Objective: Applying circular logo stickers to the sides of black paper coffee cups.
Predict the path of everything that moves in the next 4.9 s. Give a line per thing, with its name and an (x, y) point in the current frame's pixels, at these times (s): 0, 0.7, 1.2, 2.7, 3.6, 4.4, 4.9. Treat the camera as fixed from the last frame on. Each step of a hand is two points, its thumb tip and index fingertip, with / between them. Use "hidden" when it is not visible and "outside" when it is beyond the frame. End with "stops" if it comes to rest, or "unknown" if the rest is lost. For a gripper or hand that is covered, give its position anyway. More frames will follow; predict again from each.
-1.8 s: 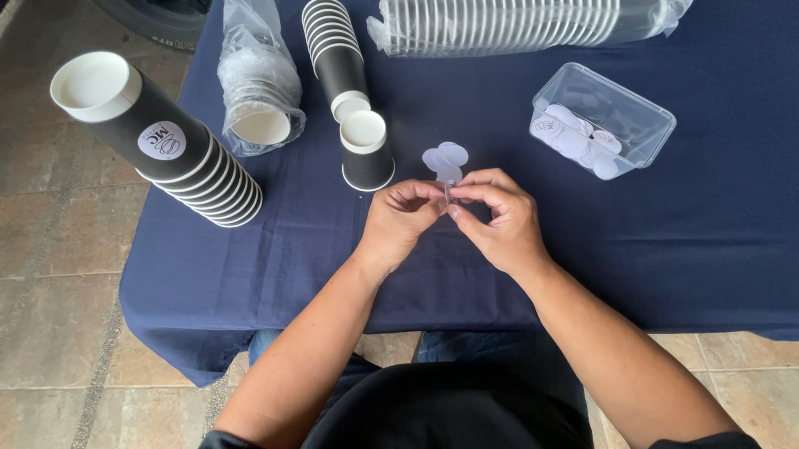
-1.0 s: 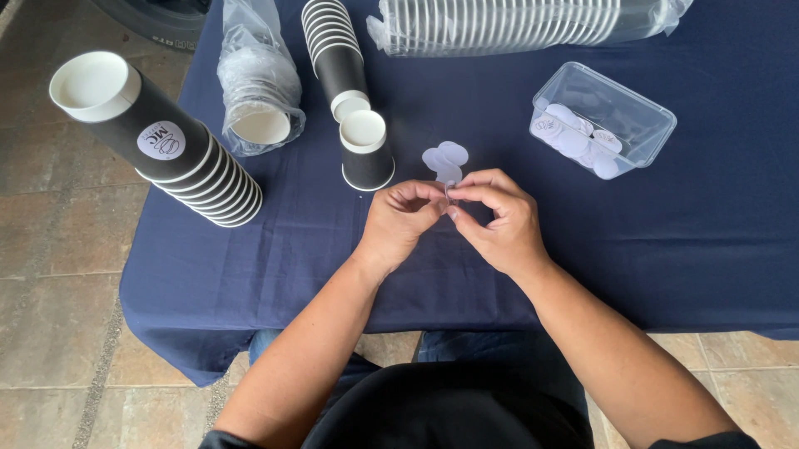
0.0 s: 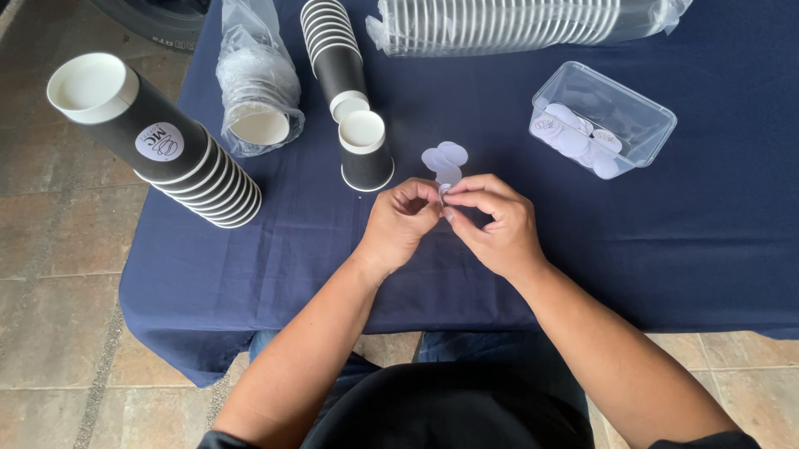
black paper cup: (365, 152) (365, 152) (365, 152) (435, 181) (421, 185) (419, 196) (425, 199)
round logo sticker: (444, 195) (495, 170) (478, 172) (499, 124) (493, 124) (447, 207) (436, 207)
left hand: (445, 206)/(447, 204) (438, 191)/(438, 189) (475, 184)/(473, 179) (415, 200)/(408, 171) (423, 179)/(416, 164) (405, 165)/(428, 164) (404, 172)/(426, 175)
right hand: (446, 209)/(442, 198) (506, 178)/(503, 175) (489, 181)/(489, 178) (474, 194)/(499, 139) (470, 203)/(493, 140) (466, 204)/(460, 202) (449, 206)/(449, 204)

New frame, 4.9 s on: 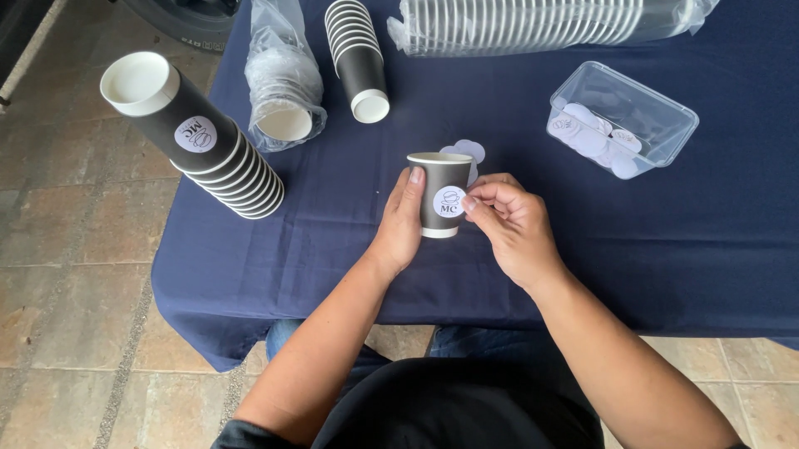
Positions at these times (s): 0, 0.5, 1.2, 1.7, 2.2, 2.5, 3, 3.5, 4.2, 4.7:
black paper cup: (439, 195) (440, 196) (434, 196) (428, 196) (429, 195) (376, 165) (253, 127) (120, 85) (143, 109) (143, 109)
black paper cup: (365, 84) (365, 84) (365, 84) (365, 84) (365, 84) (365, 84) (365, 84) (365, 84) (365, 84) (376, 109)
round logo sticker: (449, 202) (448, 199) (443, 199) (433, 196) (434, 193) (401, 188) (273, 136) (125, 76) (181, 129) (181, 129)
round logo sticker: hidden hidden hidden hidden hidden hidden hidden hidden (603, 82) (492, 135)
left hand: (419, 166)/(441, 172) (430, 173)/(441, 172) (446, 179)/(438, 181) (431, 173)/(434, 176) (421, 176)/(421, 161) (402, 219)/(326, 151) unknown
right hand: (463, 202)/(462, 200) (461, 198)/(461, 197) (451, 198)/(477, 182) (431, 203)/(443, 164) (448, 193)/(449, 161) (536, 139)/(531, 120) (580, 143)/(593, 133) (586, 136)/(593, 130) (615, 80)/(619, 60) (501, 144)/(488, 136)

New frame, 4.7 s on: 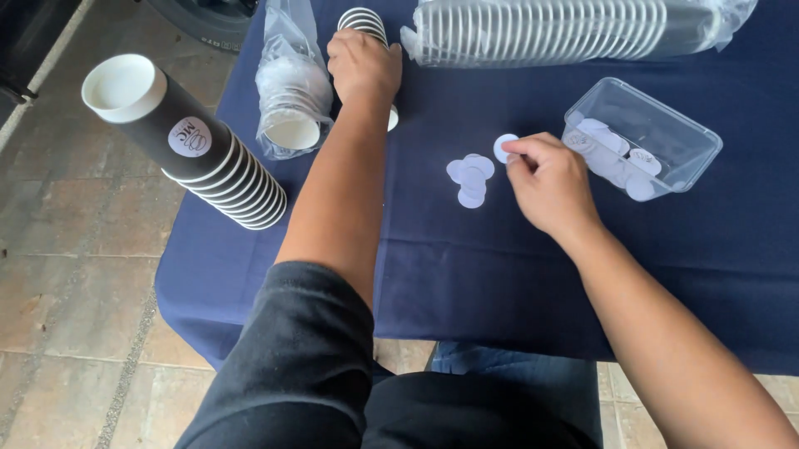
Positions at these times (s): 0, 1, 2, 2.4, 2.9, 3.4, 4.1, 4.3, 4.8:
black paper cup: (390, 115) (411, 126) (433, 166) (430, 166) (432, 152) (394, 166) stops
round logo sticker: (507, 148) hidden (512, 163) (505, 165) (498, 166) (482, 177) (485, 190) stops
short stack of black cups: (363, 35) (370, 55) (402, 69) stops
left hand: (399, 44)/(347, 41) (385, 55)/(379, 70) (455, 137)/(414, 129) (440, 133)/(416, 141) (444, 144)/(425, 129) (467, 185)/(473, 191) (467, 197)/(474, 197) (473, 197)/(479, 195) (483, 202)/(484, 197)
right hand: (515, 157)/(503, 148) (404, 159)/(443, 156) (519, 172)/(514, 155) (509, 175)/(511, 152) (503, 174)/(509, 168) (503, 177)/(500, 176) (485, 187)/(488, 180) (482, 193)/(485, 183) (489, 196)/(486, 189)

